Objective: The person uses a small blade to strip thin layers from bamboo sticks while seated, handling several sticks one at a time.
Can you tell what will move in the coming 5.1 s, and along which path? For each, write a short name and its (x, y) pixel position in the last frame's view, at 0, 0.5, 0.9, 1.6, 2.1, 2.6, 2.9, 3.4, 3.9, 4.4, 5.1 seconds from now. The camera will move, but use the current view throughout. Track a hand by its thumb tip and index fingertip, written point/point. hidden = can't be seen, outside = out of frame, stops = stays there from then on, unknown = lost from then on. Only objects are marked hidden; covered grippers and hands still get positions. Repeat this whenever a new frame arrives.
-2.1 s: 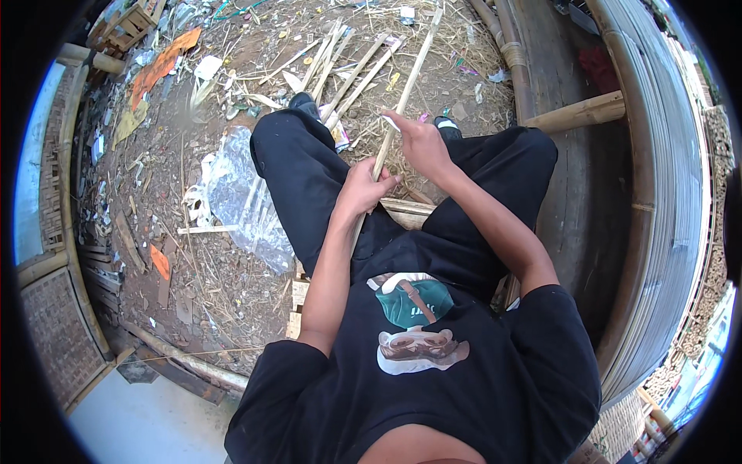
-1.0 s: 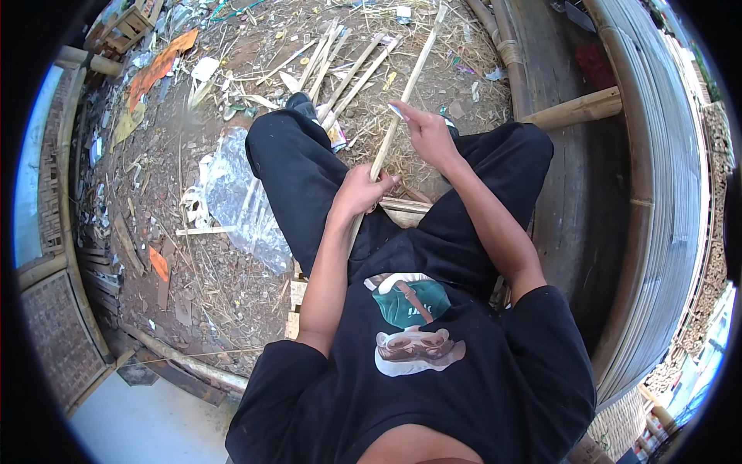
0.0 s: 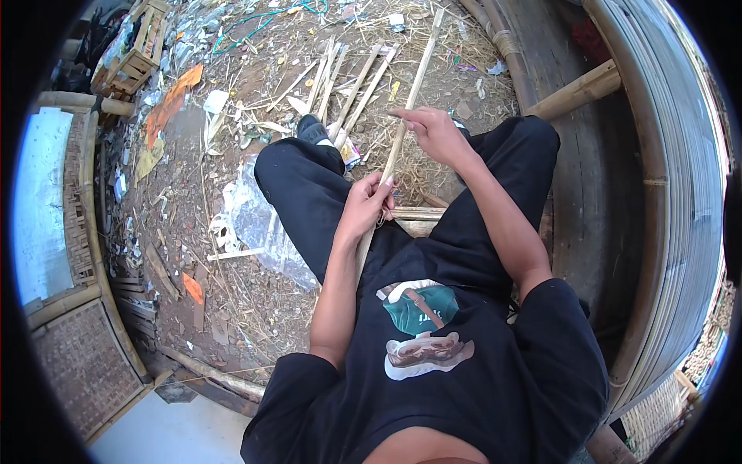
left hand: (391, 177)/(396, 182) (375, 185)/(380, 194) (384, 183)/(387, 190) (387, 183)/(386, 190) (383, 187)/(380, 190) (381, 191)/(376, 192) (380, 191)/(376, 190) (379, 191)/(374, 191) (379, 186)/(373, 187) (370, 183)/(365, 182) (374, 178)/(374, 183)
right hand: (412, 121)/(395, 105) (410, 172)/(372, 161) (417, 170)/(381, 158) (413, 157)/(375, 137) (406, 166)/(368, 158) (425, 122)/(385, 106) (427, 106)/(390, 91) (428, 108)/(400, 83) (402, 176)/(368, 164) (388, 169)/(359, 164) (420, 122)/(397, 89)

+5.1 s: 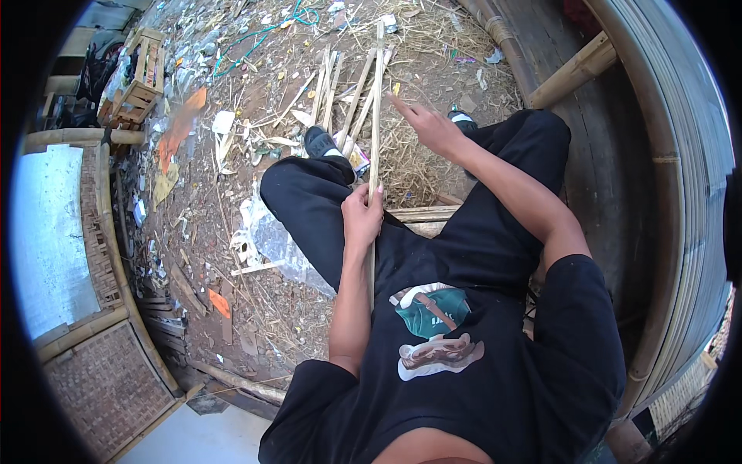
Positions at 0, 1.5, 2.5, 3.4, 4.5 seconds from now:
left hand: (380, 183)/(382, 188) (386, 181)/(391, 190) (391, 195)/(392, 203) (391, 189)/(388, 175) (391, 195)/(383, 180)
right hand: (421, 121)/(394, 91) (406, 163)/(371, 152) (438, 90)/(407, 73) (412, 170)/(378, 159) (415, 122)/(384, 115)

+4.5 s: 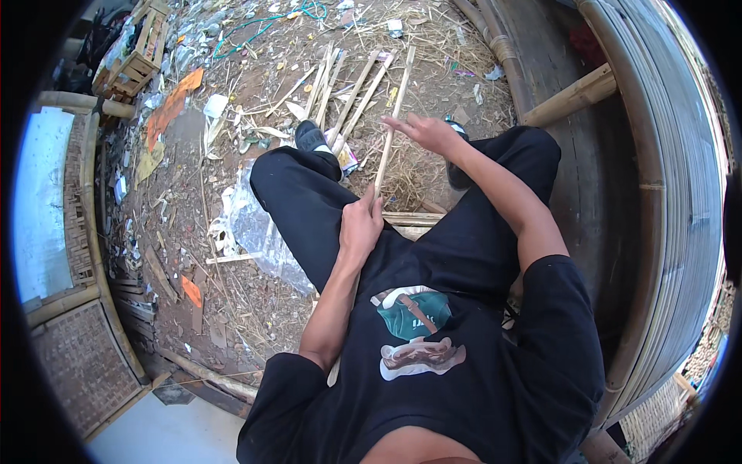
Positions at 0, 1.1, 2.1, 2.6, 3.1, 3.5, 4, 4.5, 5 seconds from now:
left hand: (378, 198)/(372, 183) (380, 208)/(375, 195) (388, 194)/(384, 195) (386, 185)/(383, 184) (383, 187)/(380, 173) (383, 189)/(381, 180) (381, 189)/(378, 186) (377, 187)/(377, 187) (377, 189)/(374, 194)
right hand: (408, 129)/(380, 118) (442, 90)/(442, 73) (421, 72)/(423, 79) (422, 116)/(410, 106) (421, 156)/(387, 137) (424, 128)/(394, 108) (411, 142)/(378, 131) (408, 150)/(373, 134) (412, 119)/(382, 103)

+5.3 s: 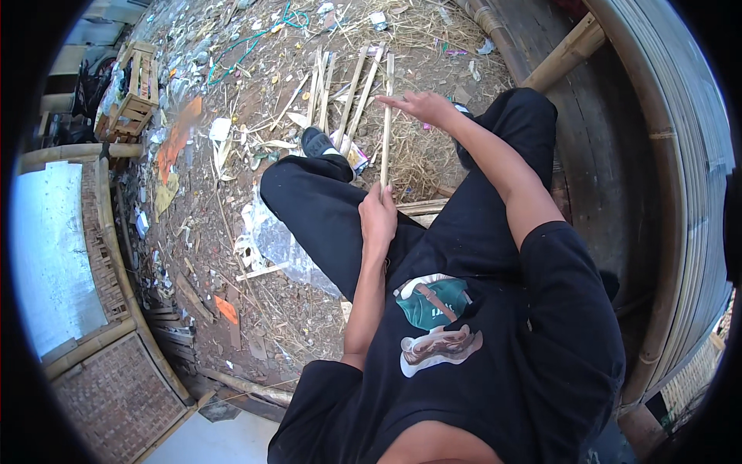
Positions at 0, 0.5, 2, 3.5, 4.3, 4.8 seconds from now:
right hand: (412, 100)/(377, 96) (420, 92)/(383, 91) (393, 80)/(403, 77) (399, 91)/(394, 86) (409, 144)/(372, 137) (415, 162)/(380, 152)

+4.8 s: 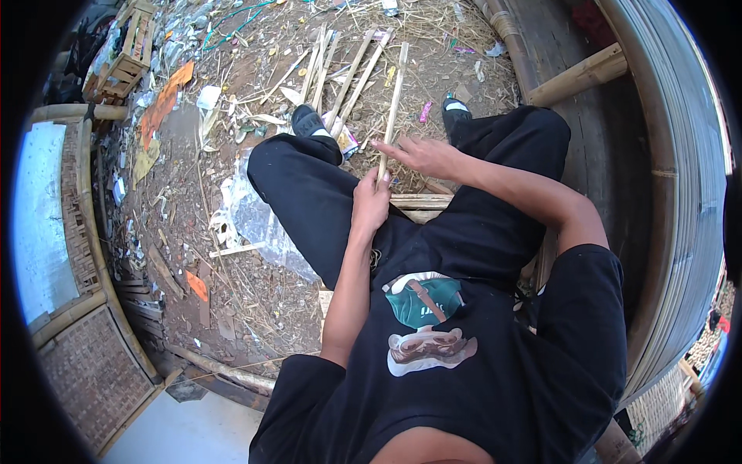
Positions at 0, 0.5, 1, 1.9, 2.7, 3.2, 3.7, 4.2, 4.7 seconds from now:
left hand: (387, 173)/(389, 174) (384, 171)/(382, 171) (377, 170)/(375, 167) (374, 173)/(372, 171) (371, 175)/(371, 176) (389, 153)/(390, 153) (393, 135)/(397, 139) stops
right hand: (412, 154)/(378, 139) (406, 148)/(373, 142) (399, 135)/(367, 135) (400, 114)/(367, 116) (404, 108)/(363, 104) (402, 101)/(402, 76) (403, 106)/(415, 102) (418, 107)/(418, 99) (414, 99)/(413, 94)

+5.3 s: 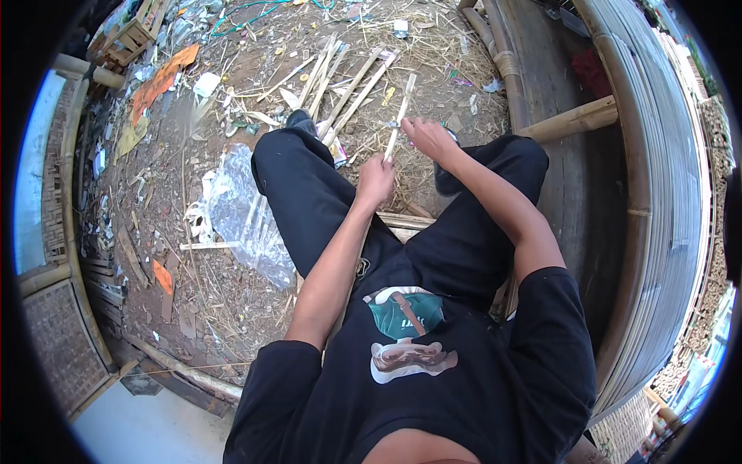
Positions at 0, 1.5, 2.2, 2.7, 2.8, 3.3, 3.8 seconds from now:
left hand: (389, 151)/(387, 162) (384, 90)/(406, 112) (380, 86)/(392, 114) (373, 86)/(396, 111) (373, 85)/(398, 109) (377, 67)/(386, 113) (385, 75)/(407, 102)
right hand: (411, 130)/(412, 121) (407, 103)/(407, 110) (401, 100)/(402, 108) (410, 86)/(409, 95) (406, 90)/(407, 101) (402, 85)/(402, 93) (408, 83)/(402, 85)

